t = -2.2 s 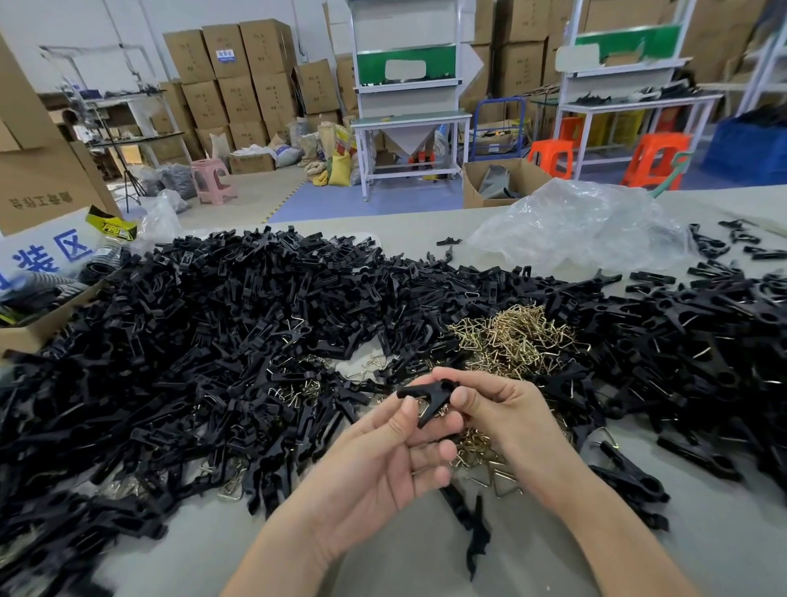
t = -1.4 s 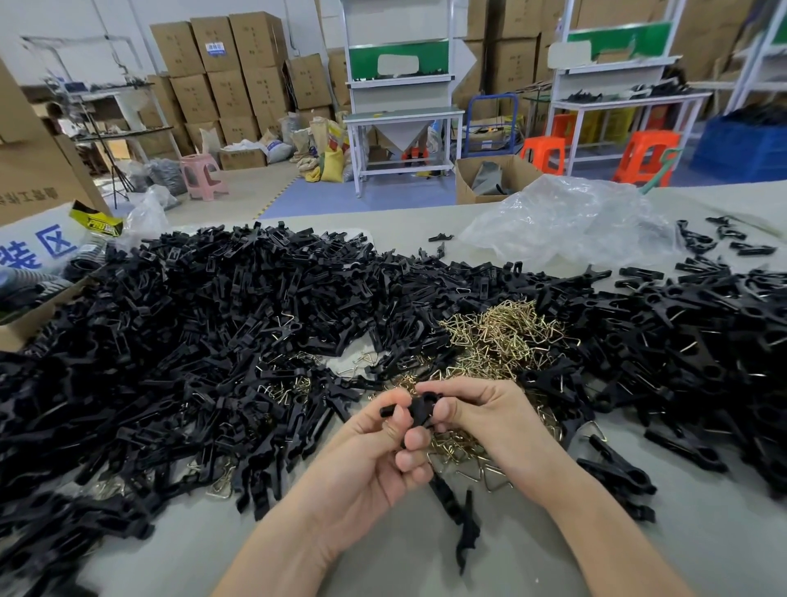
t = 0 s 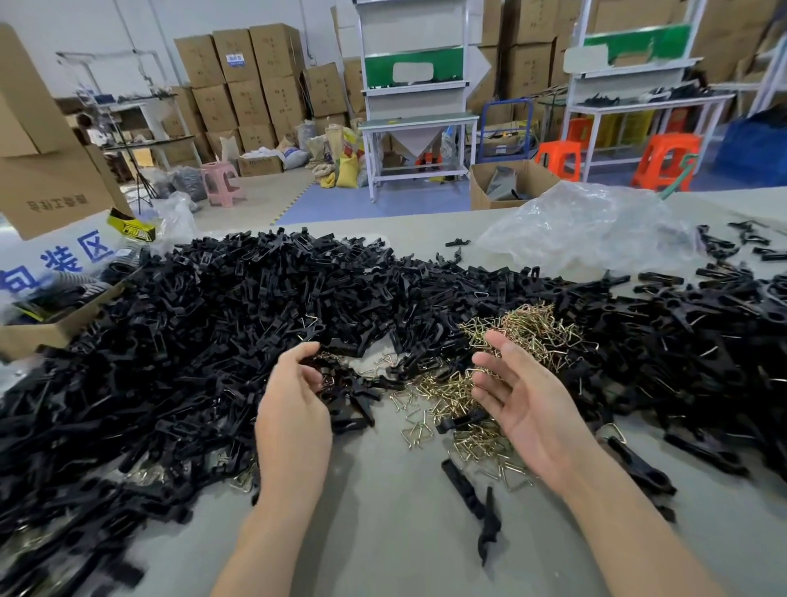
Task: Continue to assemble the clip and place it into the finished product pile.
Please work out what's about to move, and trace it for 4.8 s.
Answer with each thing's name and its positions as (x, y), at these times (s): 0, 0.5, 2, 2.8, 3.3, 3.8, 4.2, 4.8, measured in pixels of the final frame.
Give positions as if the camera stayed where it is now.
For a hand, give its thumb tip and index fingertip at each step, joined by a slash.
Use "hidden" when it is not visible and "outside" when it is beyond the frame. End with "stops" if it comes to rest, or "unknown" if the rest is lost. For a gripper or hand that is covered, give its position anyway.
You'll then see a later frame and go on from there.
black plastic clip: hidden hidden (416, 369) (446, 372) (449, 381) (482, 358) (472, 359) (437, 382)
brass wire spring: hidden hidden hidden hidden hidden hidden (410, 391) (400, 373)
left hand: (295, 379)/(317, 346) (299, 390)/(296, 371) (407, 379)/(422, 363) (426, 388)/(435, 368) (429, 392)/(443, 373) (427, 425)/(427, 408) (398, 391)/(411, 382) (399, 374)/(404, 380)
right hand: (500, 346)/(483, 332) (495, 350)/(479, 334) (417, 398)/(413, 372) (454, 375)/(452, 352) (451, 378)/(443, 353) (498, 360)/(501, 347) (486, 368)/(493, 351) (439, 397)/(456, 381)

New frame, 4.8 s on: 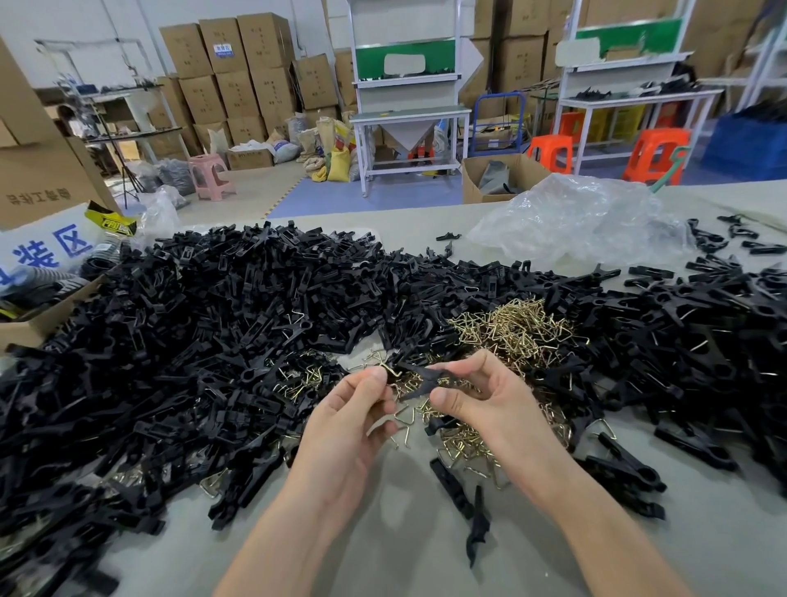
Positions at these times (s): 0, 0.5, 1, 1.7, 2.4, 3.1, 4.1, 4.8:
brass wire spring: (386, 370) (397, 375) (397, 378) (407, 384) (414, 382) hidden hidden hidden
left hand: (385, 372)/(391, 378) (396, 379)/(397, 380) (397, 378)/(397, 384) (406, 384)/(421, 384) (416, 385)/(427, 385) (419, 393)/(437, 358) (407, 377)/(435, 383) (362, 387)/(367, 365)
right hand: (427, 395)/(444, 379) (419, 400)/(443, 384) (419, 400)/(442, 384) (428, 389)/(440, 374) (441, 383)/(441, 367) (442, 383)/(428, 376) (433, 393)/(417, 370) (451, 367)/(434, 351)

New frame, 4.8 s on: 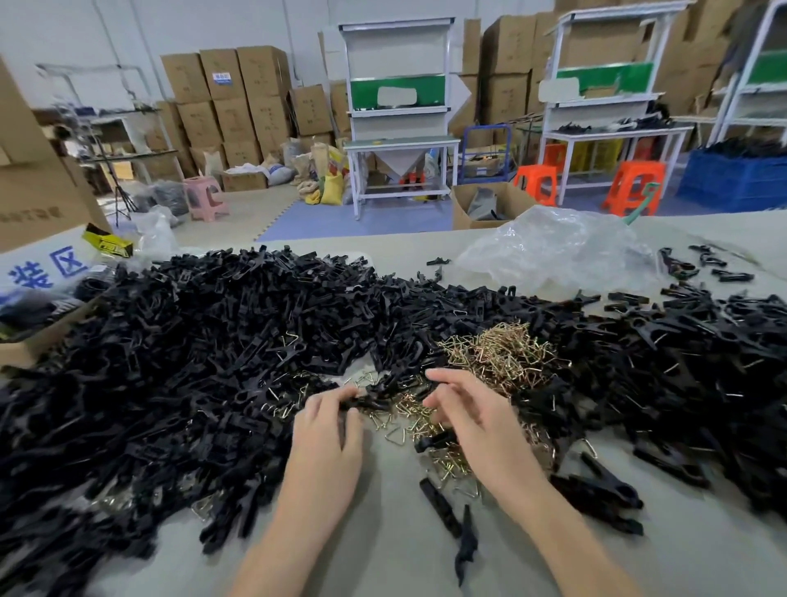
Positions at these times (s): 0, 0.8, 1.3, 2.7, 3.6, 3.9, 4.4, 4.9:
black plastic clip: hidden hidden hidden (430, 387) (447, 378) (428, 385) (427, 396) (418, 404)
left hand: (354, 408)/(358, 387) (334, 351)/(342, 314) (369, 361)/(368, 349) (397, 393)/(405, 360) (405, 403)/(412, 372) (418, 404)/(422, 386) (410, 395)/(425, 390) (401, 389)/(416, 378)
right hand: (439, 389)/(423, 373) (445, 391)/(425, 381) (447, 394)/(427, 383) (419, 400)/(417, 385) (445, 383)/(439, 357) (428, 401)/(418, 367) (435, 395)/(423, 366) (423, 404)/(411, 377)

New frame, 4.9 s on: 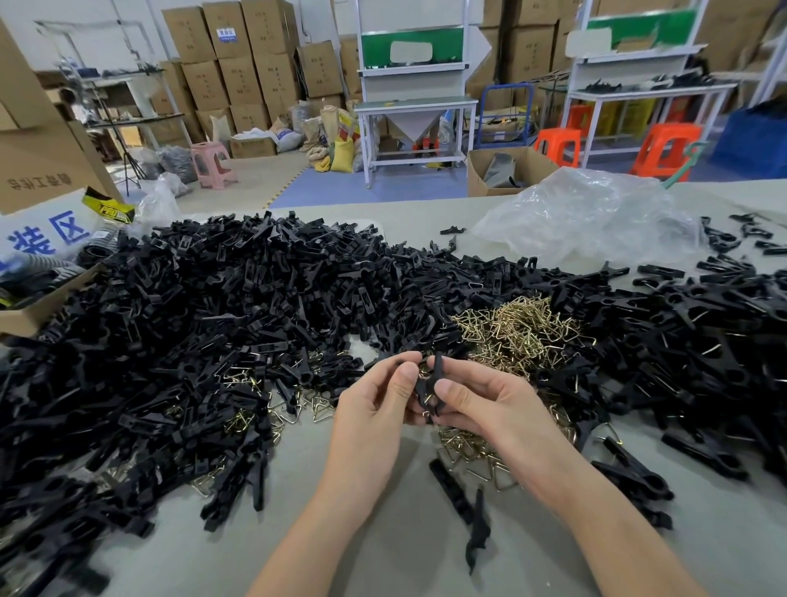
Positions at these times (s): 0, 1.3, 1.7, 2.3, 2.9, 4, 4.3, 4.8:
black plastic clip: (430, 384) (458, 347) (471, 347) (473, 345) (452, 362) (446, 368) (445, 369) (449, 363)
left hand: (413, 368)/(429, 355) (410, 383)/(426, 364) (433, 417)/(432, 401) (413, 382)/(424, 388) (427, 377)/(433, 384) (419, 386)/(432, 373) (422, 383)/(435, 371) (422, 381)/(437, 374)
right hand: (436, 384)/(423, 354) (455, 366)/(453, 342) (472, 354)/(468, 329) (474, 352)/(474, 327) (455, 370)/(441, 344) stops

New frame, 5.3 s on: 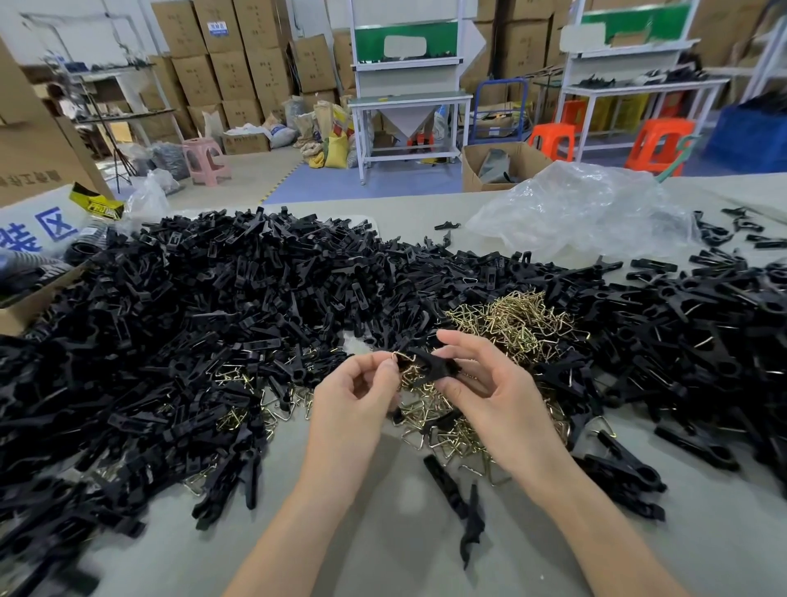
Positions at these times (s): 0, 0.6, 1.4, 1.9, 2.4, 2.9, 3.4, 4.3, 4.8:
black plastic clip: (433, 367) (431, 374) (429, 375) (424, 378) (430, 374) (429, 374) (420, 380) (427, 384) (428, 394)
brass wire spring: (403, 358) (409, 371) (410, 374) (409, 375) (415, 370) (420, 372) hidden hidden hidden
left hand: (388, 361)/(400, 366) (402, 367)/(412, 383) (399, 364)/(411, 379) (404, 368)/(418, 373) (413, 369)/(438, 372) (422, 367)/(439, 379) (403, 361)/(438, 356) (417, 380)/(431, 362) (416, 385)/(424, 377)
right hand: (436, 383)/(433, 335) (437, 389)/(430, 341) (437, 389)/(429, 341) (433, 391)/(426, 345) (435, 386)/(434, 343) (433, 388)/(432, 343) (432, 392)/(430, 360) (441, 389)/(450, 381) (439, 394)/(451, 389)

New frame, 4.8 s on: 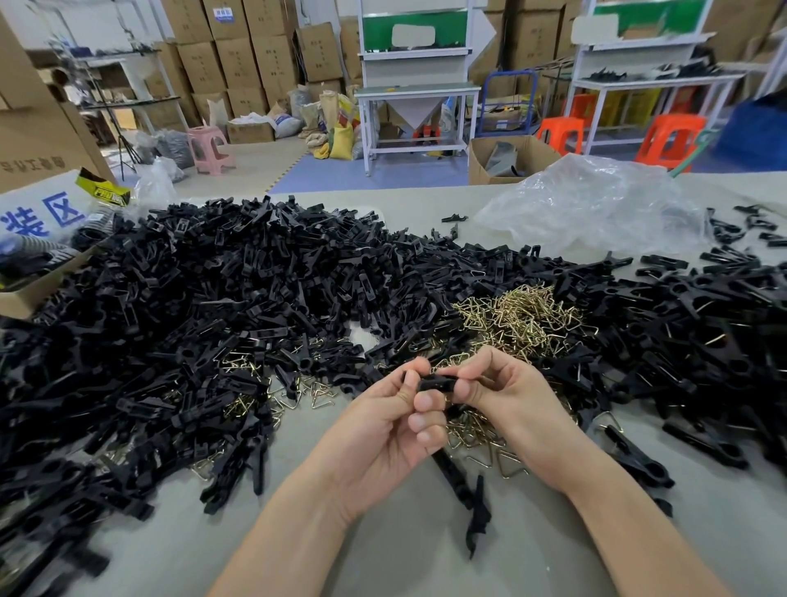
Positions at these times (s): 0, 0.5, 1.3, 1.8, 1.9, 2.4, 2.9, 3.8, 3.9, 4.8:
left hand: (424, 375)/(433, 368) (428, 383)/(429, 373) (430, 388)/(445, 373) (429, 386)/(441, 369) (430, 386)/(440, 370) (431, 389)/(445, 372) (438, 392)/(458, 376) (436, 403)/(437, 383) (437, 401)/(436, 382) (444, 380)/(466, 351)
right hand: (448, 385)/(460, 380) (449, 386)/(460, 383) (448, 392)/(461, 388) (453, 394)/(482, 384) (454, 396)/(483, 384) (457, 392)/(487, 382) (455, 392)/(489, 383) (457, 396)/(476, 387) (457, 398)/(475, 387) (465, 370)/(446, 341)

